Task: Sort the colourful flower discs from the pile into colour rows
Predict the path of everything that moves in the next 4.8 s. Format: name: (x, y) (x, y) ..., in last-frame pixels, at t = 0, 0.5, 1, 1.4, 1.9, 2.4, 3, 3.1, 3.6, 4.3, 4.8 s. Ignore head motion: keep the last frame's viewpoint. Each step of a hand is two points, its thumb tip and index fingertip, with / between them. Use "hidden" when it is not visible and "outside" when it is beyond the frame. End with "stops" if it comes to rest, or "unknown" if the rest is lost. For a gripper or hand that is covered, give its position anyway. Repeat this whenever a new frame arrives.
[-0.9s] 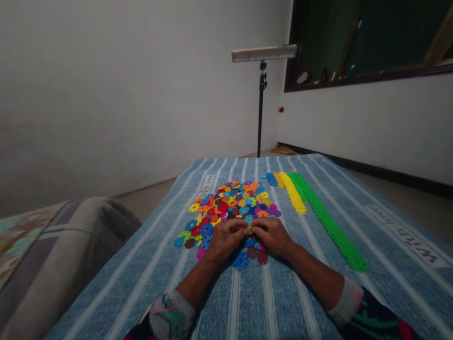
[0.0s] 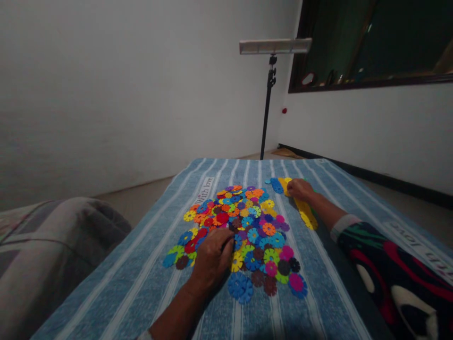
left hand: (231, 240)/(236, 238) (232, 240)/(237, 238) (232, 241)/(237, 239) (229, 244)/(235, 244) (237, 251)/(242, 245) (231, 243)/(233, 245) (242, 245)/(247, 240) (242, 245)/(247, 244) (242, 246)/(245, 240) (246, 242)/(249, 246) (245, 241)/(246, 244)
right hand: (291, 191)/(288, 194) (291, 192)/(288, 192) (285, 193)/(286, 197) (272, 205)/(272, 210) (252, 259)/(252, 257) (256, 255)/(258, 257) (256, 256)/(257, 256) (256, 255)/(257, 256) (257, 255)/(259, 257) (252, 262)/(250, 253) (254, 258)/(256, 258)

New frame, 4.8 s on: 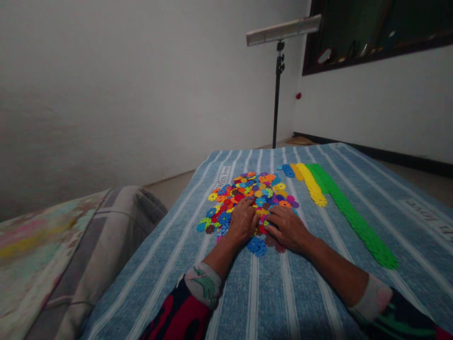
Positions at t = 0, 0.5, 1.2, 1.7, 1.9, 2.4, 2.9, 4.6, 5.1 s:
small golden flower disc: hidden (258, 215) (261, 216) (262, 214) (263, 215) (293, 184) (300, 175) hidden hidden
left hand: (258, 214)/(258, 217) (258, 218)/(258, 217) (264, 220)/(257, 222) (265, 221)/(259, 225) (266, 222)/(261, 225) (251, 212)/(252, 216) (246, 212)/(249, 216) (248, 218)/(251, 219) (252, 221)/(253, 219)
right hand: (265, 226)/(267, 227) (265, 225)/(267, 227) (264, 221)/(266, 225) (264, 221)/(263, 225) (265, 221)/(262, 225) (296, 183)/(293, 187) (303, 174)/(301, 176) (290, 183)/(288, 183) (269, 222)/(268, 225)

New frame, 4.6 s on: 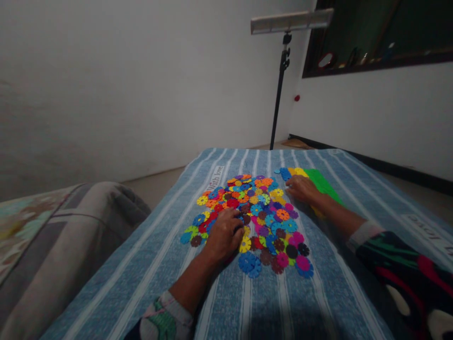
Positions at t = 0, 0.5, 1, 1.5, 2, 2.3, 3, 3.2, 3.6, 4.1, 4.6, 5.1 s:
small golden flower disc: hidden hidden hidden hidden hidden hidden (250, 227) (251, 227) (255, 228) (256, 231) (257, 231) (303, 185)
left hand: (242, 229)/(245, 230) (246, 232)/(247, 229) (244, 229)/(241, 234) (246, 233)/(243, 239) (255, 230)/(251, 238) (251, 227)/(250, 235) (250, 226)/(248, 235) (250, 226)/(250, 229) (255, 227)/(255, 228) (259, 227)/(257, 228) (263, 233)/(259, 232) (252, 228)/(252, 227)
right hand: (288, 189)/(286, 189) (266, 234)/(264, 238) (271, 236)/(268, 242) (270, 235)/(267, 241) (261, 230)/(264, 226) (262, 223)/(266, 225) (267, 217)/(265, 224) (265, 221)/(262, 226) (260, 225)/(256, 231) (259, 224)/(256, 230) (260, 227)/(257, 234) (301, 184)/(299, 186)

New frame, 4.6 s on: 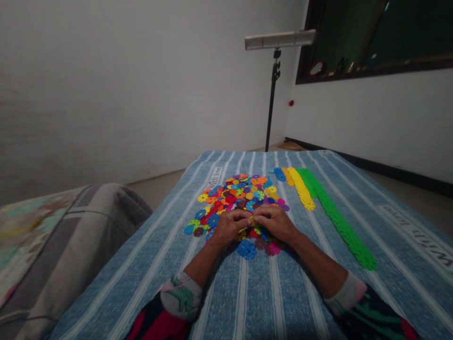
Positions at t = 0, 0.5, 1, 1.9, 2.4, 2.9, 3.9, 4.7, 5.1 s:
small golden flower disc: (251, 221) (294, 182) (292, 183) hidden hidden hidden hidden hidden hidden
large yellow flower disc: (241, 235) (241, 235) (241, 235) (241, 235) (241, 235) (241, 235) (247, 233) (306, 201) (310, 205)
left hand: (256, 222)/(253, 222) (247, 219)/(248, 219) (245, 219)/(247, 220) (243, 218)/(245, 220) (233, 218)/(236, 218) (235, 225)/(238, 224) (250, 227)/(242, 230) (250, 221)/(249, 227) (249, 220)/(248, 227)
right hand: (254, 218)/(252, 224) (292, 181)/(291, 183) (293, 181)/(293, 184) (294, 183)/(291, 182) (257, 218)/(257, 220) (261, 226)/(261, 229) (253, 229)/(251, 235) (309, 198)/(302, 200) (314, 201)/(308, 202)

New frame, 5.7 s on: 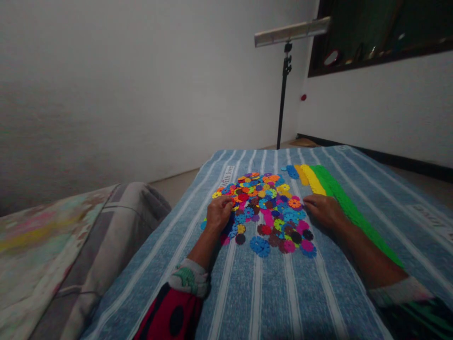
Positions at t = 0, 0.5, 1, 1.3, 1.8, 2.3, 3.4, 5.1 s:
small yellow flower disc: (241, 229) (241, 229) (241, 229) (241, 229) (265, 222) (297, 200) hidden hidden
left hand: (231, 203)/(234, 203) (236, 212)/(234, 216) (237, 212)/(236, 216) (235, 204)/(238, 208) (264, 214)/(269, 216) (266, 215)/(269, 216) (258, 215)/(262, 218) (262, 221)/(265, 227)
right hand: (306, 203)/(301, 206) (298, 208)/(295, 212) (297, 208)/(293, 211) (296, 207)/(292, 210) (268, 220)/(263, 221) (302, 198)/(296, 202) (305, 203)/(303, 208) (293, 195)/(285, 192)

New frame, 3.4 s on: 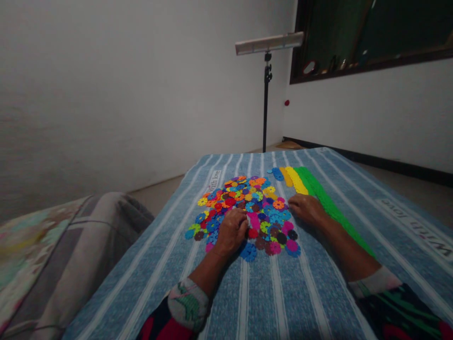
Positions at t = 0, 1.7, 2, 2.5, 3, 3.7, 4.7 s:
small golden flower disc: (270, 200) (272, 195) (275, 194) (290, 176) (290, 182) stops
left hand: (246, 221)/(249, 223) (250, 227)/(253, 232) stops
right hand: (290, 205)/(289, 210) (280, 198)/(272, 195) (278, 197)/(276, 196) (291, 179)/(288, 178) (294, 182)/(287, 181) (289, 183)/(284, 182) (289, 180)/(287, 182)

